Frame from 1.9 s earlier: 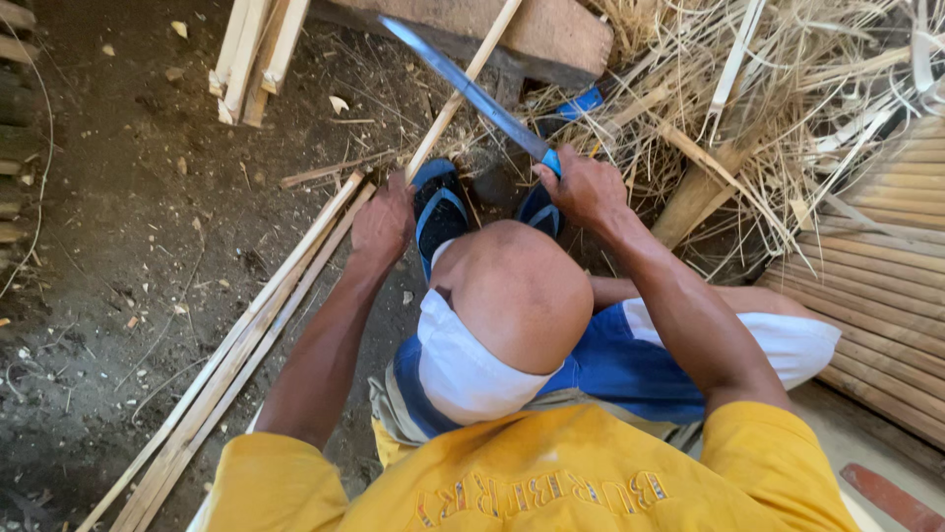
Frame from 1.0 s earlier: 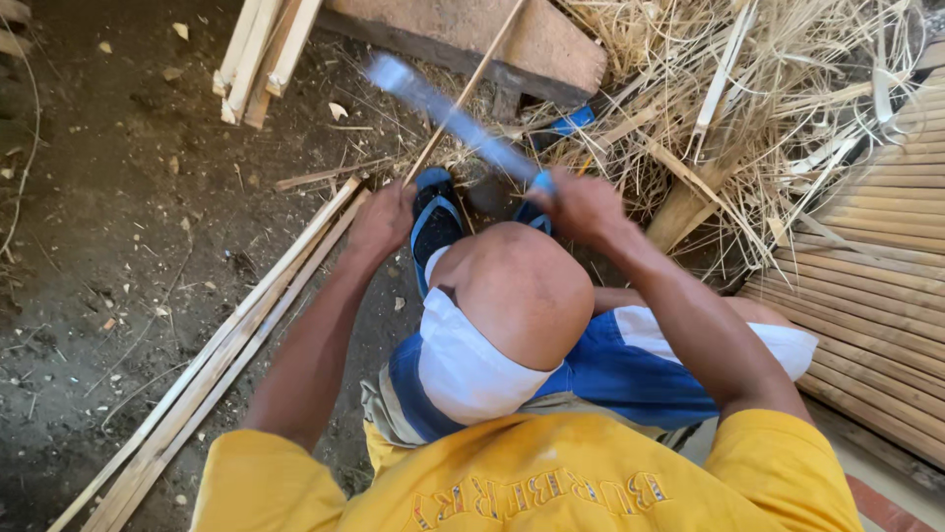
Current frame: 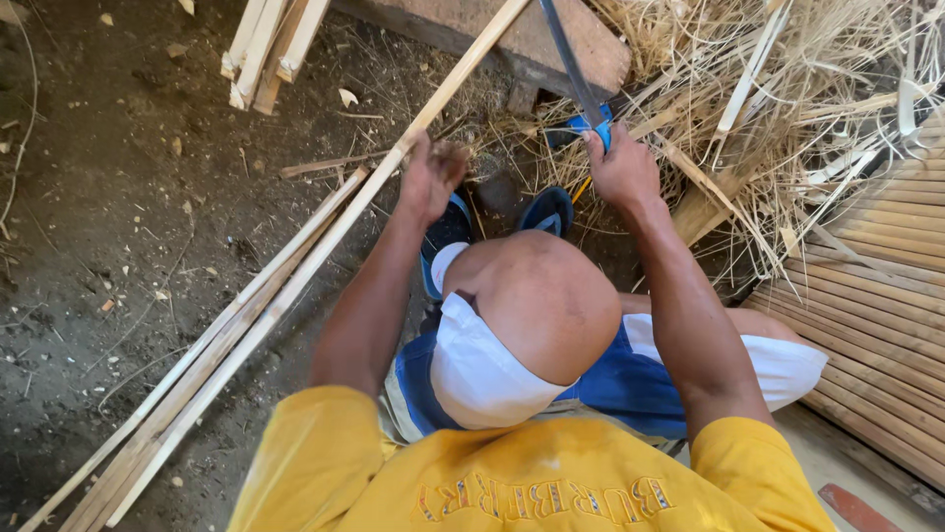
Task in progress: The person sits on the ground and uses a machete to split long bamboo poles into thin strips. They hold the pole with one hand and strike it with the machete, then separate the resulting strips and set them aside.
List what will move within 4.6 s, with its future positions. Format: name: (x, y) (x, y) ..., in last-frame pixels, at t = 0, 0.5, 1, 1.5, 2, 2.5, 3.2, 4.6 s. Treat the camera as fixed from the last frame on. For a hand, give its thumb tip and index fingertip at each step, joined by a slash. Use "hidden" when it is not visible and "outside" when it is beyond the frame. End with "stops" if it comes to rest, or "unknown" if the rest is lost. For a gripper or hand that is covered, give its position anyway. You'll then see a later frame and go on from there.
machete with blue handle: (573, 71) (539, 86) (564, 89) (590, 101) (479, 129) (458, 167) (466, 149) (611, 89)
long bamboo strip: (347, 219) (281, 137) (376, 99) (465, 153) (464, 149) (440, 157) (442, 169) (479, 141)
left hand: (421, 135)/(436, 134) (358, 71)/(373, 55) (380, 104)/(388, 107) (461, 161)/(468, 145) (447, 168)/(440, 180) (421, 184)/(416, 180) (431, 198)/(417, 194) (497, 144)/(485, 151)
right hand: (589, 135)/(611, 143) (570, 164)/(586, 178) (577, 175)/(583, 187) (590, 175)/(598, 179) (544, 204)/(566, 199) (542, 205)/(567, 198) (539, 219)/(557, 211) (616, 141)/(629, 158)

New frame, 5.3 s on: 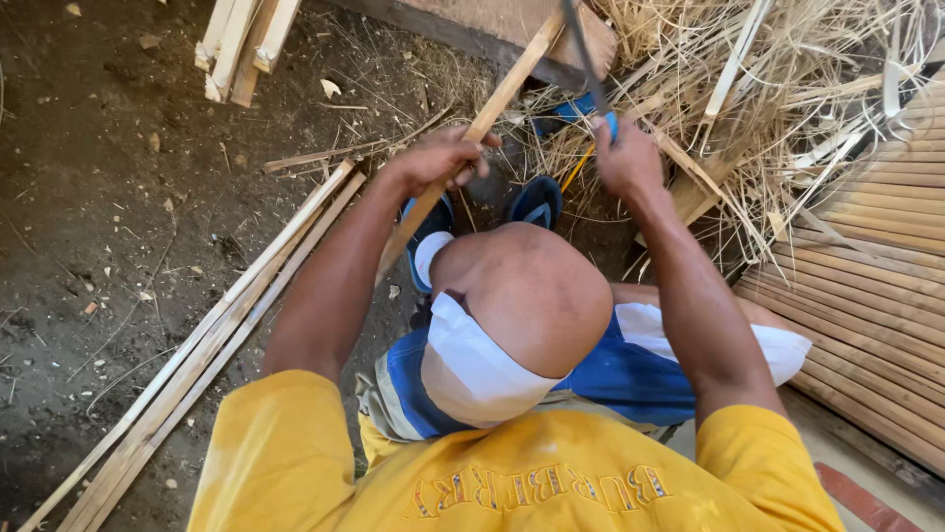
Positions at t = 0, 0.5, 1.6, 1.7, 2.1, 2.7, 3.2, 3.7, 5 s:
machete with blue handle: (588, 66) (581, 73) (458, 154) (584, 52) (669, 50) (583, 66) (569, 85) (554, 71) (579, 68)
long bamboo strip: (472, 136) (388, 191) (410, 177) (384, 191) (374, 211) (359, 210) (414, 164) (413, 165) (382, 211)
left hand: (479, 140)/(494, 143) (411, 179)/(391, 182) (415, 192)/(410, 190) (396, 199)/(387, 201) (390, 208)/(381, 201) (363, 225)/(359, 215) (448, 138)/(447, 120) (426, 162)/(429, 117) (404, 221)/(403, 214)
right hand: (598, 124)/(607, 144) (598, 127)/(617, 130) (536, 198)/(560, 182) (597, 118)/(619, 128) (645, 117)/(656, 129) (590, 137)/(611, 135) (574, 157)/(596, 161) (581, 145)/(605, 141) (599, 124)/(623, 123)

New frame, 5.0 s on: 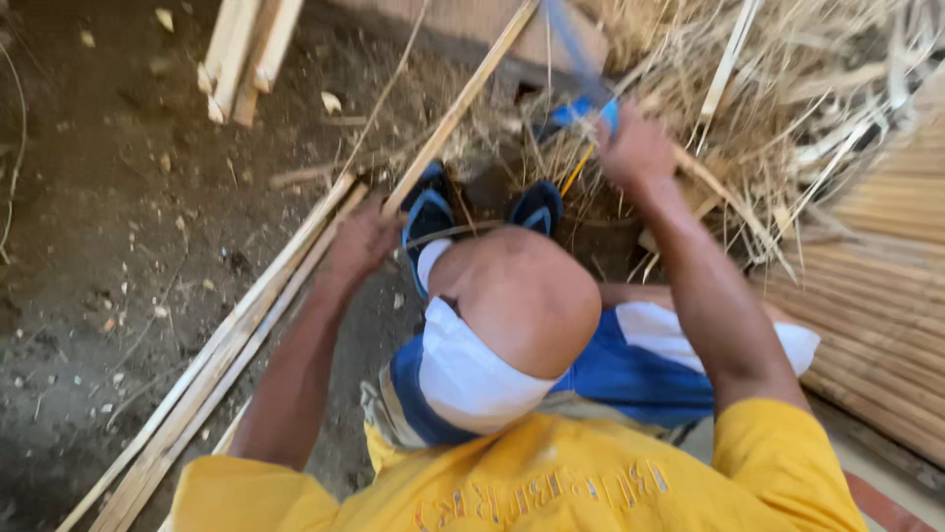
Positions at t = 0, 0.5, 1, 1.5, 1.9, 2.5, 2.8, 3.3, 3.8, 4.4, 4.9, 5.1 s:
machete with blue handle: (579, 62) (484, 140) (531, 62) (561, 57) (546, 56) (488, 61) (536, 29) outside outside (523, 30) (528, 39) (539, 32)
long bamboo strip: (384, 214) (372, 228) (374, 217) (332, 222) (298, 228) hidden hidden hidden hidden outside outside outside
left hand: (406, 223)/(405, 217) (392, 216)/(378, 207) (393, 200)/(398, 203) (386, 160)/(416, 161) (336, 145)/(350, 123) outside outside outside outside outside outside outside
right hand: (600, 119)/(626, 117) (591, 127)/(616, 127) (569, 136)/(592, 139) (580, 126)/(601, 122) (566, 144)/(582, 151) (533, 171)/(543, 127) (541, 123)/(552, 113) (548, 100)/(553, 93) (540, 92)/(553, 77) (529, 124)/(538, 118) (538, 132)/(526, 146) (553, 133)/(544, 156)

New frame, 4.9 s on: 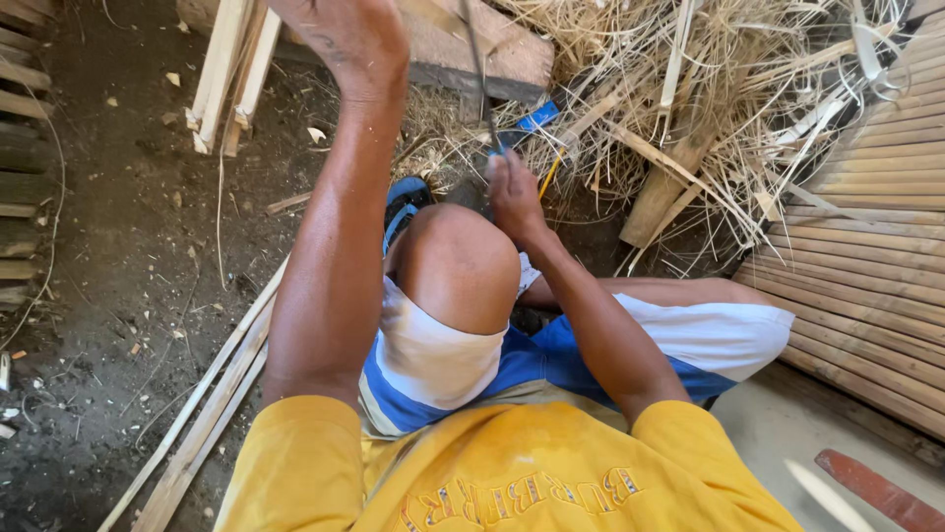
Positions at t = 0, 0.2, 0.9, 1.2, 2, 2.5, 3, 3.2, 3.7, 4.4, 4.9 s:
machete with blue handle: (481, 81) (493, 74) (482, 75) (498, 80) (502, 84) (388, 198) (346, 197) (346, 204) (390, 146) (485, 111) (476, 96)
long bamboo strip: (436, 18) (407, 15) (429, 8) (437, 27) (239, 137) (212, 360) (222, 474) (233, 470) stops
thin bamboo sliver: (220, 207) (220, 207) (220, 207) (220, 207) (220, 207) (220, 207) (220, 207) (220, 207) (274, 159) (365, 79) (430, 93)
left hand: outside outside outside outside (408, 69)/(407, 54) (302, 245)/(297, 240) (289, 318)/(314, 318) (267, 295)/(232, 300) (376, 254)/(379, 234) (377, 109)/(389, 100) (417, 127)/(421, 143)
right hand: (500, 159)/(494, 172) (517, 158)/(513, 181) (511, 164)/(504, 185) (520, 149)/(518, 177) (528, 158)/(534, 176) (462, 259)/(477, 251) (429, 220)/(439, 206) (426, 222)/(437, 209) (447, 196)/(468, 190) (501, 185)/(508, 177) (501, 145)/(510, 144)

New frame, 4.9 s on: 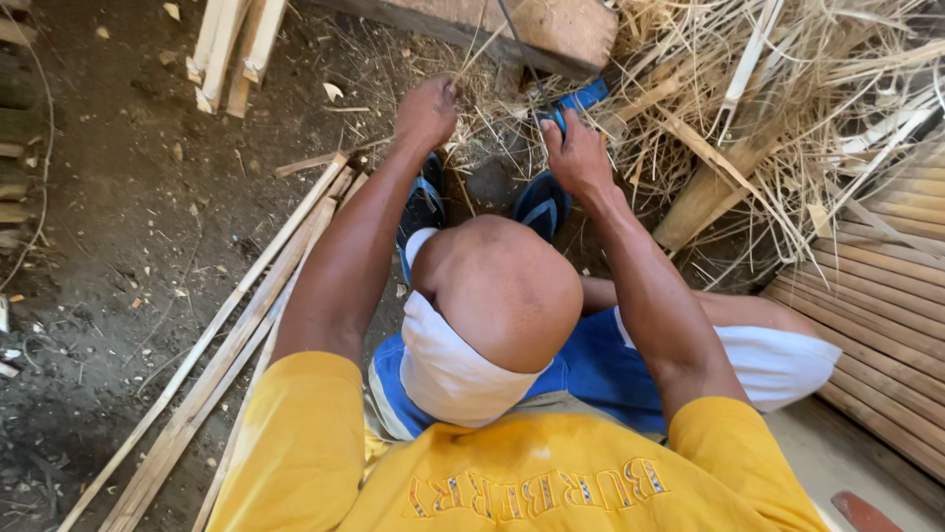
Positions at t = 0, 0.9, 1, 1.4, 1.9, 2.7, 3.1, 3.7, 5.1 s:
machete with blue handle: (527, 62) (528, 100) (525, 101) (486, 77) (542, 63) (491, 80) (470, 95) (562, 45) (568, 55)
long bamboo strip: (266, 37) (266, 37) (266, 37) (320, 37) (387, 36) (465, 143) (452, 154) (441, 171) (467, 156)
thin bamboo sliver: (475, 53) (519, 31) (525, 28) (551, 16) (551, 16) (551, 16) (551, 16) hidden hidden
right hand: (548, 124)/(558, 123) (538, 154)/(548, 161) (535, 155)/(547, 159) (506, 151)/(526, 152) (542, 140)/(549, 153) (554, 161)/(577, 150) (550, 160)/(573, 145) (593, 108)/(606, 105) (591, 107)/(609, 114)

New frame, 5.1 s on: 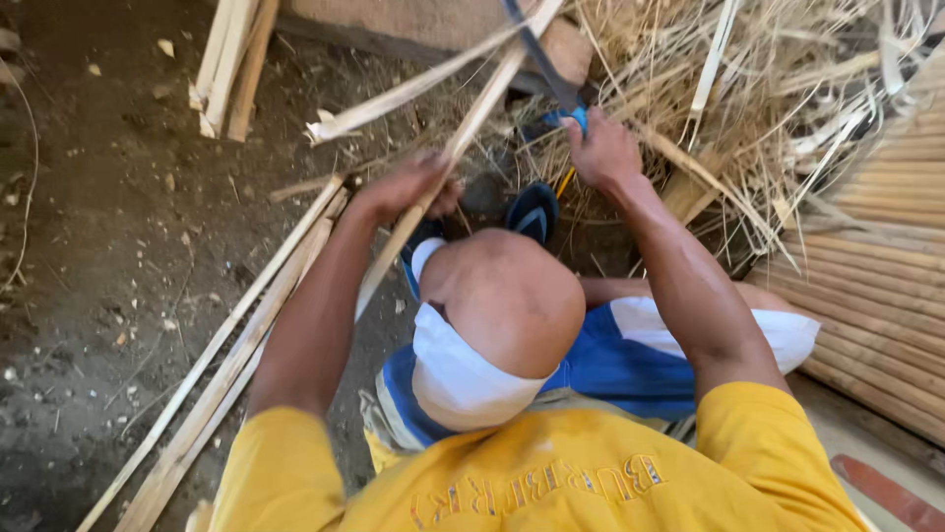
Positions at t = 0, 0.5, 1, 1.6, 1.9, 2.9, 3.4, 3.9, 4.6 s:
machete with blue handle: (543, 62) (499, 84) (563, 59) (587, 58) (460, 129) (564, 60) (576, 67) (505, 95) (584, 92)
long bamboo strip: (447, 157) (427, 174) (416, 193) (420, 209) (455, 166) (422, 190) (424, 181) (404, 193) (418, 117)
left hand: (445, 151)/(450, 176) (424, 191)/(425, 214) (414, 211)/(416, 237) (412, 197)/(429, 225) (462, 157)/(460, 188) (414, 189)/(417, 212) (421, 180)/(432, 196) (393, 208)/(395, 232) (462, 137)/(451, 90)
right hand: (568, 110)/(587, 117) (562, 128)/(589, 124) (596, 114)/(617, 107) (606, 92)/(617, 106) (561, 145)/(578, 139) (585, 114)/(604, 124) (583, 107)/(597, 123) (576, 146)/(602, 152) (573, 173)/(591, 176)

